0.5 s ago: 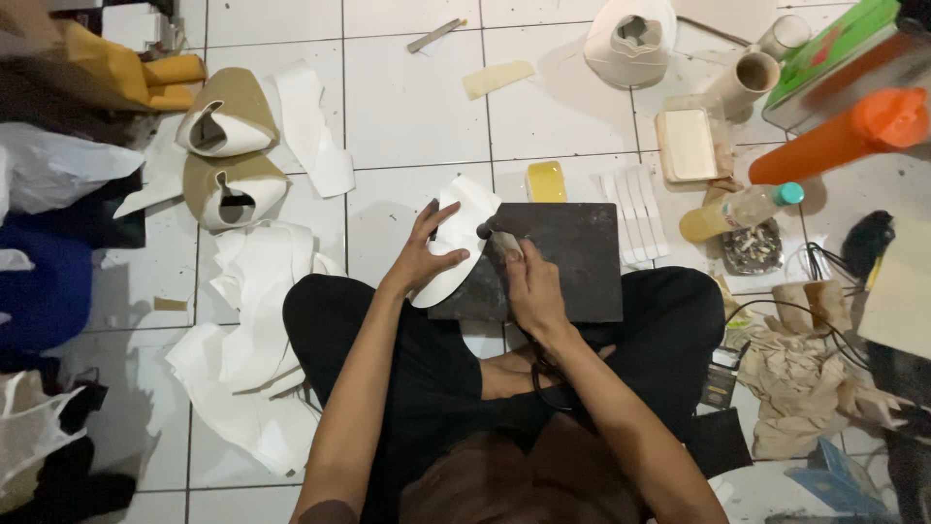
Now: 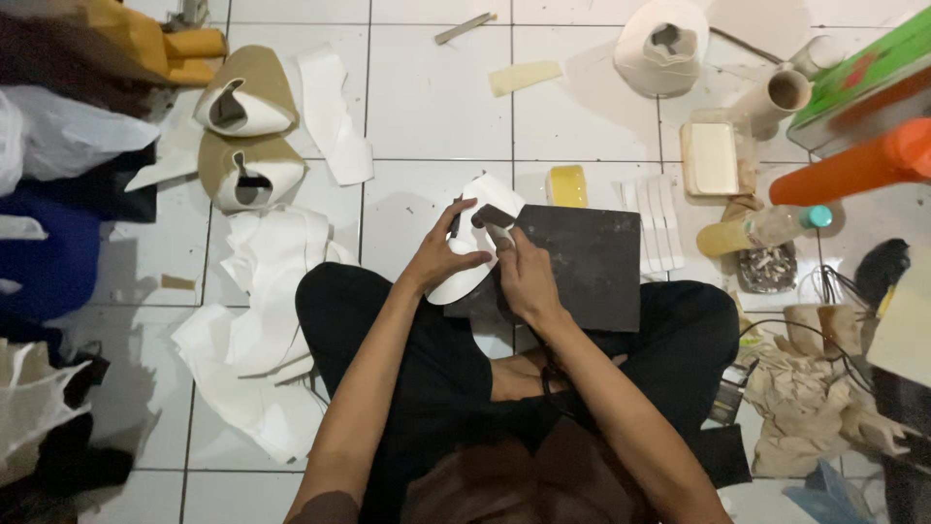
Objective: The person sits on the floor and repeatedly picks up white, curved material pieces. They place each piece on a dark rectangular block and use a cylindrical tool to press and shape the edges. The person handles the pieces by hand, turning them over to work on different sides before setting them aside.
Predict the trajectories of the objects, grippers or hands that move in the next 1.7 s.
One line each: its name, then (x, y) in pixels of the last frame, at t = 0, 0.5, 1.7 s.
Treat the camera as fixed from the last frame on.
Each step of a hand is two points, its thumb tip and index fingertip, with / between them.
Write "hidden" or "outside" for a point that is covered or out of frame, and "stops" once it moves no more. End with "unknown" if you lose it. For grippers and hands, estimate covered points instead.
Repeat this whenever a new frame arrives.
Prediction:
white curved material piece: (471, 236) (471, 236) (598, 278)
small hammer with pale handle: (499, 231) (474, 217) (675, 348)
left hand: (492, 262)/(476, 203) (488, 255)/(467, 194) (479, 212)/(484, 174)
right hand: (496, 244)/(496, 252) (485, 235)/(487, 247) (630, 235)/(624, 210)

